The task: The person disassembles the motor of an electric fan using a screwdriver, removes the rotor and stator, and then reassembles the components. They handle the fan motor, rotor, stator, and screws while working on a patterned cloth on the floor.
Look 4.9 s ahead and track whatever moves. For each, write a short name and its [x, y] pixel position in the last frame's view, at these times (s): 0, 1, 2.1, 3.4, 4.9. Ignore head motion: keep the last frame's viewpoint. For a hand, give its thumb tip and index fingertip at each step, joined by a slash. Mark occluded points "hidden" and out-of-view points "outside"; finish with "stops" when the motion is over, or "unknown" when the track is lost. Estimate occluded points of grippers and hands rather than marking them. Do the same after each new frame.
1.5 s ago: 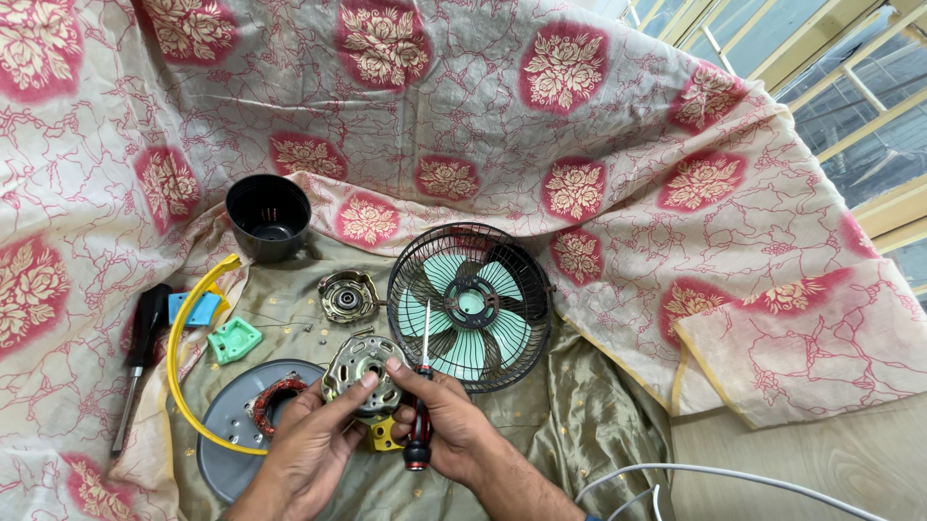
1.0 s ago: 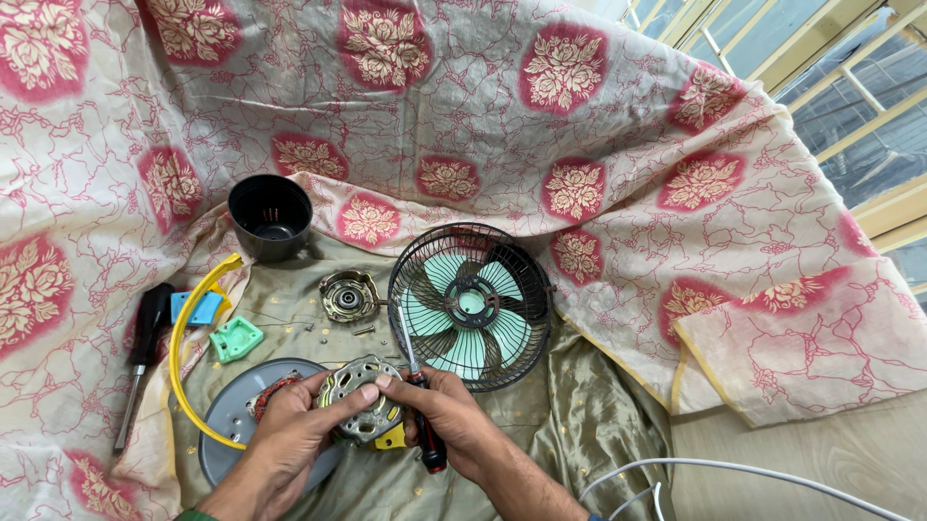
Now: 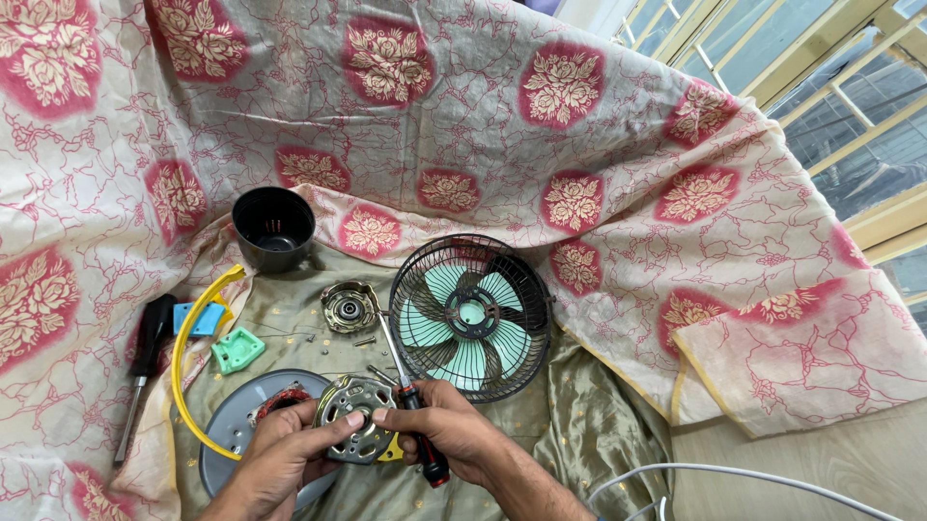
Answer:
perforated metal motor end cover: [356, 418] [356, 386] [373, 381] [396, 380] [389, 392]
red and black screwdriver: [410, 401] [415, 389] [490, 337] [490, 341] [478, 339]
left hand: [354, 418]/[360, 411] [350, 384]/[355, 385] [383, 383]/[376, 375] [411, 386]/[406, 377] [409, 394]/[405, 388]
right hand: [374, 415]/[388, 413] [384, 379]/[384, 383] [502, 294]/[488, 354] [504, 300]/[483, 359] [483, 298]/[466, 358]

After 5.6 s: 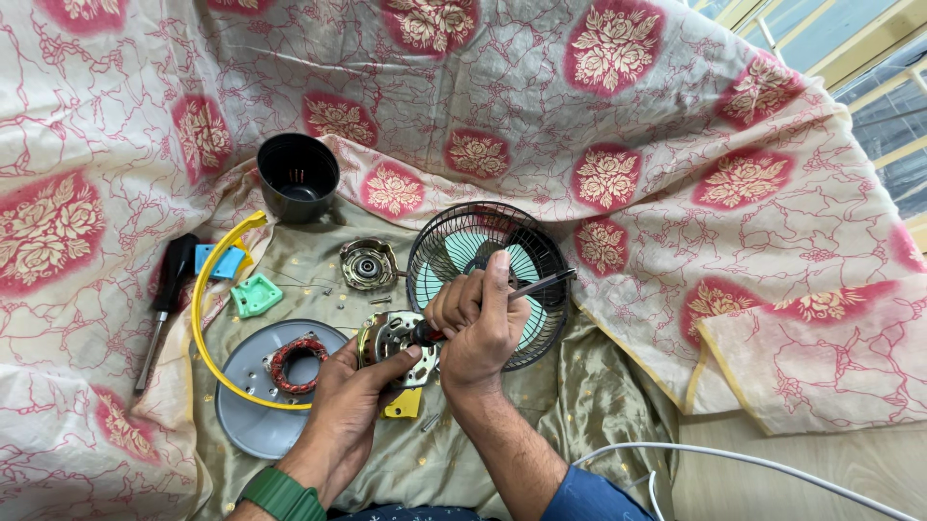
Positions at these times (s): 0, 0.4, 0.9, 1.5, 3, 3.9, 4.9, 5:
perforated metal motor end cover: [397, 347] [402, 353] [366, 324] [357, 314] [361, 333] [386, 320] [369, 313] [368, 311]
red and black screwdriver: [495, 302] [498, 304] [457, 333] [438, 337] [437, 355] [446, 378] [427, 392] [426, 389]
left hand: [416, 354]/[408, 341] [417, 355]/[413, 351] [373, 326]/[369, 319] [363, 316]/[361, 305] [364, 335]/[364, 323] [384, 346]/[378, 327] [357, 319]/[351, 307] [355, 315]/[356, 307]
right hand: [509, 258]/[480, 317] [508, 259]/[481, 320] [442, 259]/[443, 295] [391, 309]/[388, 300] [383, 334]/[393, 338] [411, 332]/[413, 356] [406, 360]/[392, 348] [404, 360]/[390, 346]

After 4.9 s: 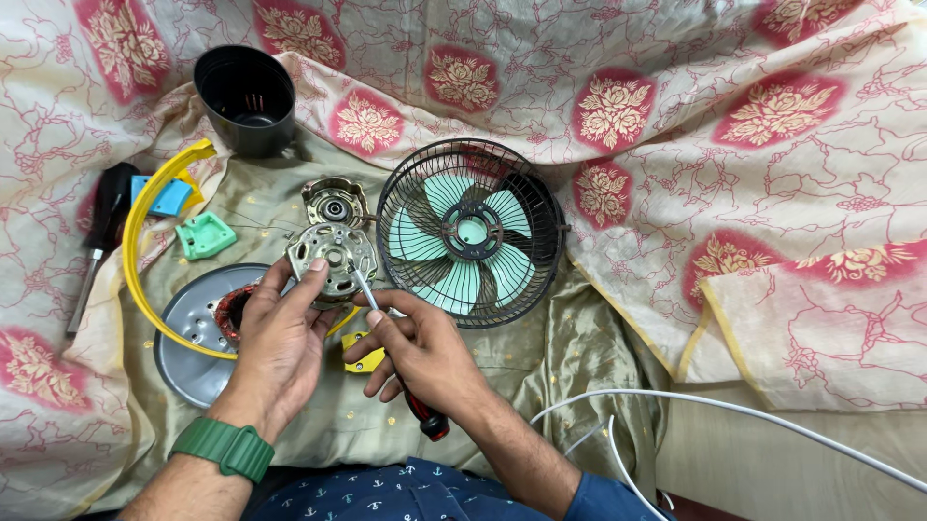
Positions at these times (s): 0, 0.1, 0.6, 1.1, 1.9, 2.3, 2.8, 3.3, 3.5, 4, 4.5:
perforated metal motor end cover: [333, 260] [331, 259] [329, 253] [325, 256] [321, 253] [316, 245] [313, 246] stops
red and black screwdriver: [397, 350] [396, 348] [385, 347] [389, 345] [387, 338] [386, 322] [393, 309] stops
left hand: [316, 267]/[314, 253] [315, 263]/[319, 253] [325, 273]/[325, 254] [324, 276]/[328, 263] [343, 277]/[331, 256] [340, 271]/[326, 247] [329, 277]/[319, 245] [318, 276]/[310, 242] stops
right hand: [372, 315]/[360, 300] [370, 315]/[359, 298] [361, 314]/[348, 300] [362, 304]/[346, 306] [361, 306]/[348, 296] [367, 306]/[357, 289] [371, 305]/[354, 280] [367, 303]/[351, 277] [367, 305]/[349, 281] [362, 306]/[348, 280] [365, 305]/[343, 273]

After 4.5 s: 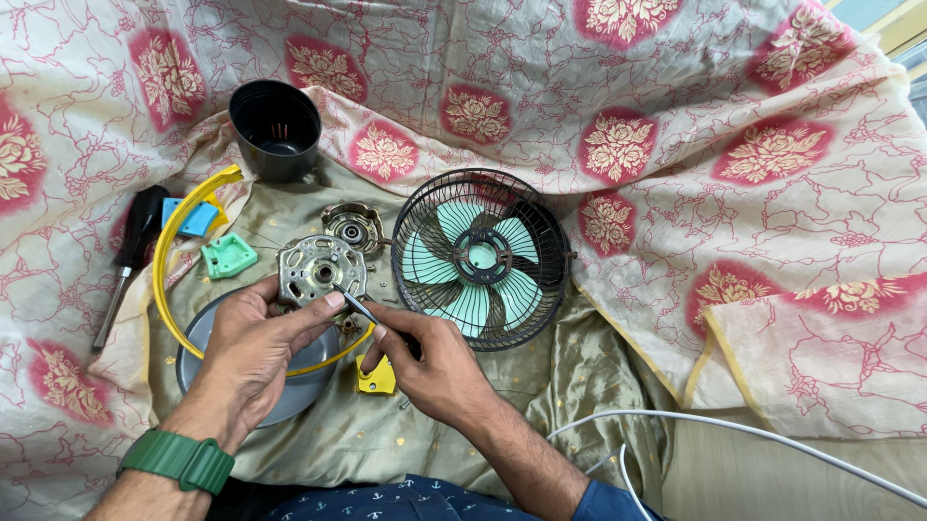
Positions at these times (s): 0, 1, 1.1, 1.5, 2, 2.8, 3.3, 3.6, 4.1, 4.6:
perforated metal motor end cover: [322, 274] [319, 278] [319, 278] [317, 287] [315, 279] [358, 312] [364, 313] [350, 298] [354, 292] [356, 283]
red and black screwdriver: [397, 336] [392, 343] [392, 343] [385, 351] [409, 344] [430, 355] [431, 357] [419, 326] stops
left hand: [333, 301]/[328, 276] [337, 298]/[327, 284] [336, 299]/[327, 285] [330, 309]/[323, 297] [330, 310]/[319, 283] [367, 333]/[368, 311] [375, 314]/[375, 308] [359, 300]/[357, 293] [362, 292]/[366, 286] [368, 278]/[370, 272]
right hand: [377, 331]/[356, 300] [373, 337]/[355, 304] [370, 335]/[352, 304] [365, 345]/[342, 323] [387, 314]/[369, 314] [391, 309]/[391, 302] [427, 307]/[406, 316] [408, 321]/[397, 313] [401, 324]/[395, 318] [406, 320]/[395, 298]

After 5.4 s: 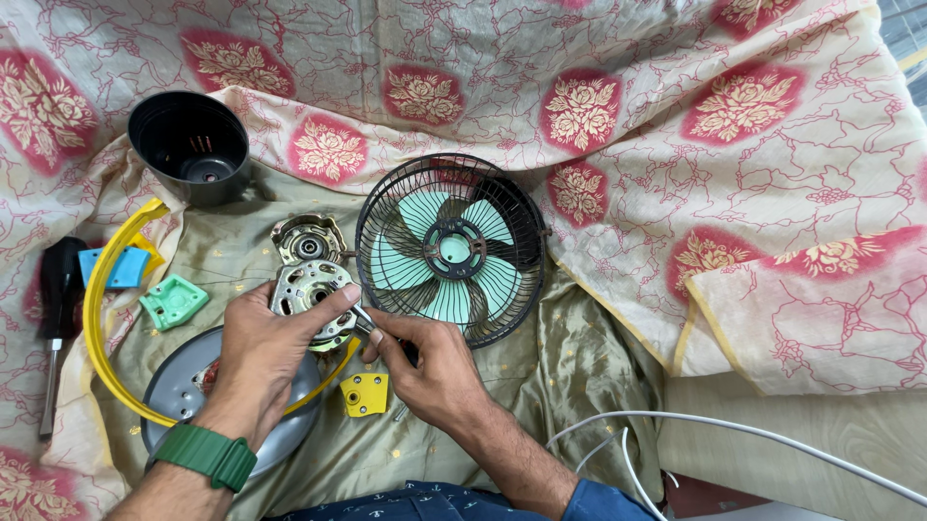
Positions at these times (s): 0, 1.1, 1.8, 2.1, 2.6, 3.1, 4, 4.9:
perforated metal motor end cover: [313, 301] [311, 300] [308, 280] [309, 281] [312, 292] [363, 349] [440, 313] [437, 314]
red and black screwdriver: [395, 343] [390, 343] [388, 376] [385, 377] [414, 368] [421, 383] [480, 360] [476, 364]
brass star-shaped retainer clip: hidden hidden hidden hidden hidden hidden [317, 348] [330, 325]
left hand: [348, 296]/[334, 282] [335, 296]/[324, 283] [330, 301]/[306, 272] [332, 298]/[306, 271] [332, 311]/[322, 284] [330, 393]/[358, 326] [309, 384]/[313, 380] [323, 347]/[320, 335]
right hand: [376, 334]/[364, 307] [375, 340]/[361, 320] [364, 345]/[353, 320] [358, 349]/[348, 319] [373, 325]/[361, 345] [389, 338]/[387, 354] [452, 320]/[462, 327] [448, 324]/[457, 332]

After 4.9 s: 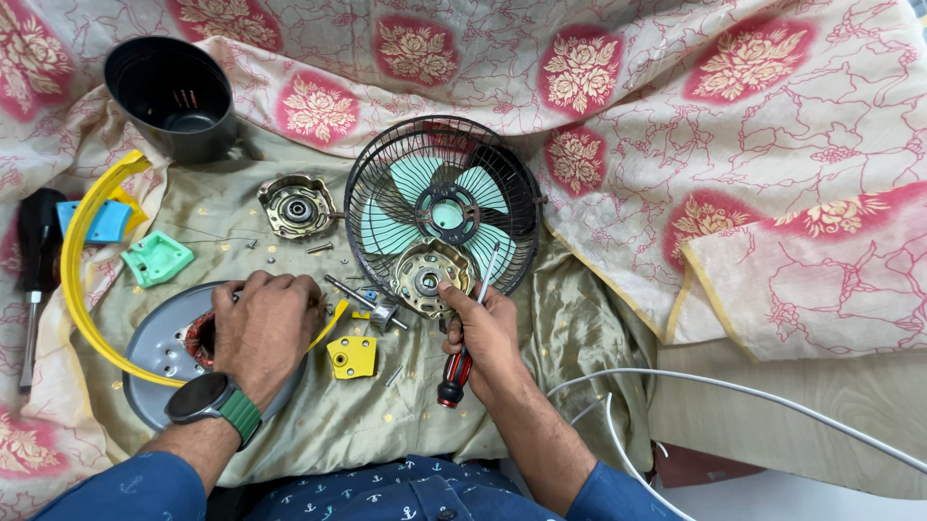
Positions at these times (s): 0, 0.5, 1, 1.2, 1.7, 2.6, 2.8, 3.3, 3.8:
perforated metal motor end cover: [432, 278] [447, 280] [449, 286] [446, 284] [411, 278] [419, 274] [423, 271] [431, 271] [420, 267]
red and black screwdriver: [471, 327] [480, 331] [480, 342] [477, 341] [451, 331] [458, 326] [461, 324] [467, 320] [456, 320]
metal rotor with shaft: [381, 313] [381, 313] [381, 312] [376, 323] [368, 315] [373, 330] [373, 329] [383, 320] [361, 295]
brass star-shaped retainer clip: [322, 290] [328, 281] [343, 285] [346, 284] [339, 302] [351, 320] [345, 314] [331, 295] [315, 274]
left hand: [316, 311]/[312, 299] [327, 291]/[338, 274] [333, 290]/[352, 269] [327, 288]/[340, 275] [323, 309]/[331, 297] [328, 332]/[336, 320] [326, 335]/[336, 315] [334, 316]/[340, 303] [315, 294]/[301, 288]
right hand: [443, 287]/[452, 296] [460, 289]/[469, 301] [461, 296]/[463, 302] [458, 295]/[462, 302] [425, 285]/[437, 296] [432, 281]/[439, 288] [436, 279]/[443, 286] stops

